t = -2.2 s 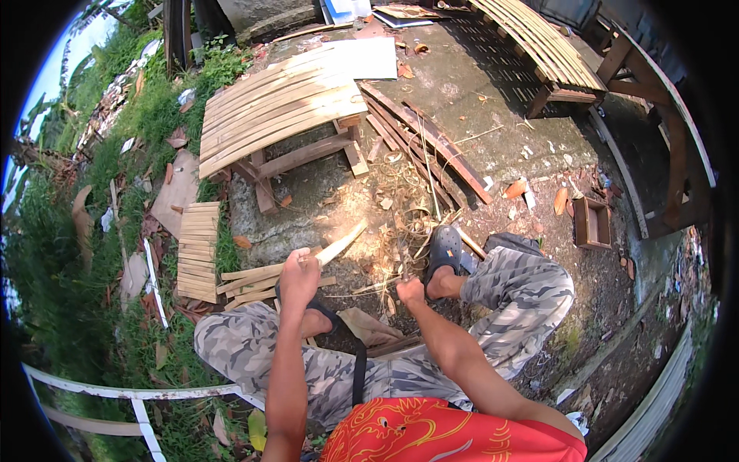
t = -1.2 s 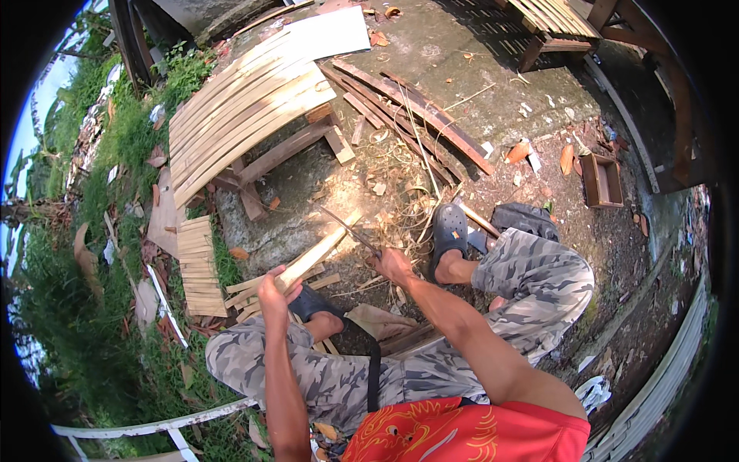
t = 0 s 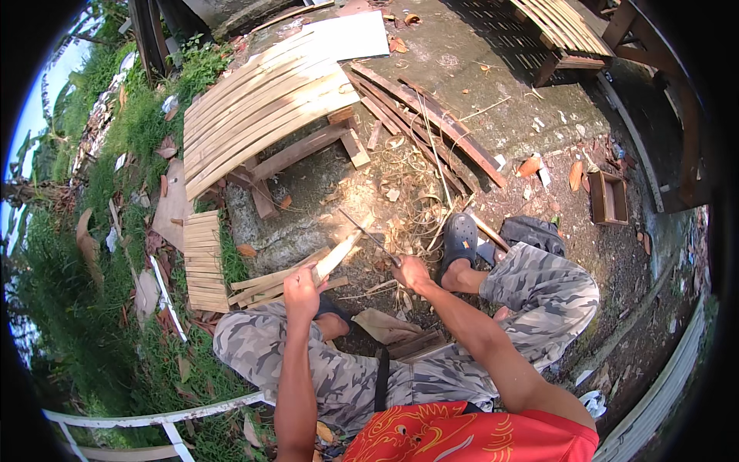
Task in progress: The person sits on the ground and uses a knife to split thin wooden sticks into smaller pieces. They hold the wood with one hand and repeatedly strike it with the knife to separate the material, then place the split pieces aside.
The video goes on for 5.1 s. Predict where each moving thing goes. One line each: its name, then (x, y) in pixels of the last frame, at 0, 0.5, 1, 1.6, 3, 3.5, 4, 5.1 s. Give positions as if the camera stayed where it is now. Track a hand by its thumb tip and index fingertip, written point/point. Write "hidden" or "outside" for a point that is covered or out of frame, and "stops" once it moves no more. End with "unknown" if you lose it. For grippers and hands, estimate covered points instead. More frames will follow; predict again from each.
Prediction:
pale bamboo strip: (337, 255) (353, 264) (347, 263) (343, 263) (329, 256) (333, 215) (337, 216) (325, 230)
long dark knife: (369, 236) (363, 244) (352, 263) (353, 261) (380, 228) (361, 197) (376, 187) (372, 228)
left hand: (304, 269)/(317, 264) (339, 291)/(337, 279) (327, 291)/(328, 280) (320, 289)/(322, 280) (293, 273)/(304, 270) (301, 194)/(311, 207) (309, 190)/(317, 203) (293, 220)/(304, 224)
right hand: (392, 268)/(397, 266) (397, 266)/(403, 259) (402, 264)/(406, 257) (410, 255)/(416, 252) (397, 264)/(401, 262) (385, 239)/(391, 240) (391, 241)/(396, 247) (381, 264)/(391, 263)

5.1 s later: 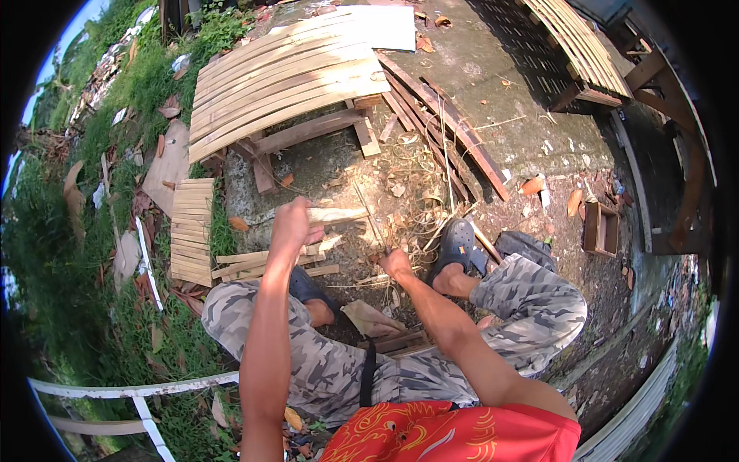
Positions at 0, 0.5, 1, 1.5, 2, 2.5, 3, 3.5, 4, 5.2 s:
pale bamboo strip: (333, 215) (329, 218) (337, 212) (350, 208) (349, 208) (351, 207) (348, 210) stops
long dark knife: (372, 219) (361, 223) (379, 190) (386, 198) (395, 204) (376, 222) (378, 223) (377, 221) (375, 219) (379, 225)
left hand: (302, 199)/(311, 205) (295, 207)/(305, 208) (307, 196)/(315, 202) (332, 182)/(333, 190) (332, 182)/(331, 189) (335, 180)/(332, 186) (331, 186)/(328, 192) (330, 185)/(335, 199) (319, 193)/(325, 200) (323, 187)/(328, 196)
right hand: (375, 257)/(385, 257) (374, 257)/(383, 257) (387, 239)/(390, 245) (381, 244)/(387, 247) (383, 242)/(388, 252) (386, 256)/(391, 261) (378, 252)/(386, 257) (383, 258)/(388, 264) (377, 256)/(390, 261) (387, 255)/(393, 265)

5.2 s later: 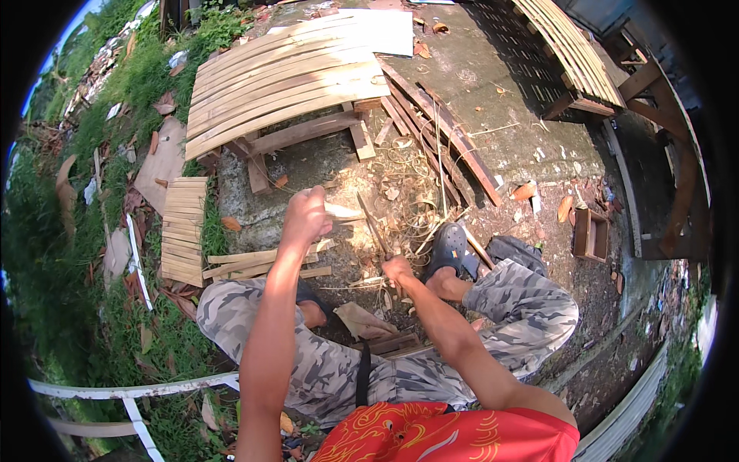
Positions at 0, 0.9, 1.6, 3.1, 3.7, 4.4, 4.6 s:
pale bamboo strip: (339, 211) (331, 215) (327, 220) (320, 229) (321, 245) (319, 229) (318, 231)
long dark knife: (373, 228) (368, 225) (359, 219) (378, 245) (378, 179) (370, 223) (368, 210)
left hand: (321, 188)/(325, 197) (305, 195)/(307, 202) (299, 202)/(302, 206) (279, 224)/(287, 229) (280, 247)/(293, 257) (290, 215)/(291, 223) (285, 218)/(287, 225)
right hand: (380, 258)/(386, 267) (377, 262)/(383, 269) (368, 258)/(374, 258) (394, 282)/(397, 281) (379, 234)/(385, 237) (382, 256)/(392, 255) (379, 250)/(387, 250)

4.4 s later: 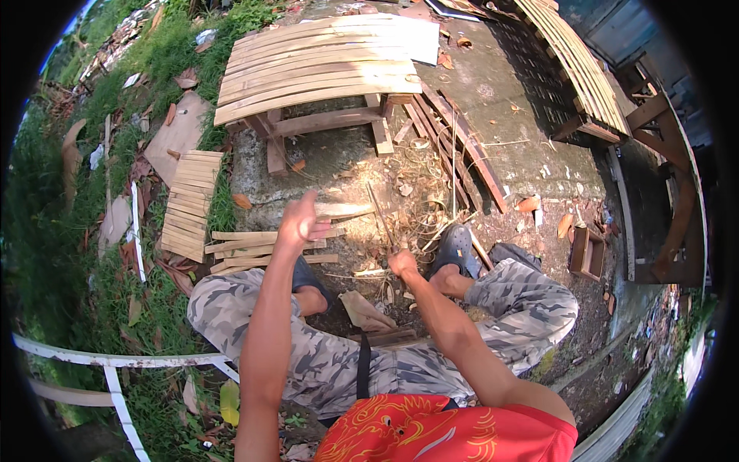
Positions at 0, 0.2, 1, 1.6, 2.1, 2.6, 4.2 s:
pale bamboo strip: (338, 209) (336, 211) (337, 209) (348, 196) (369, 189) (365, 192) (356, 234)
long dark knife: (381, 216) (381, 203) (385, 226) (383, 189) (399, 174) (395, 202) (446, 170)
left hand: (313, 191)/(309, 202) (307, 193)/(305, 203) (303, 193)/(306, 204) (327, 170)/(324, 184) (360, 150)/(354, 174) (350, 156)/(347, 180) (287, 295)/(293, 285)
right hand: (390, 249)/(398, 249) (387, 243)/(395, 244) (380, 260)/(391, 261) (383, 241)/(389, 244) (392, 231)/(396, 237) (386, 243)/(388, 247) (418, 205)/(412, 199)

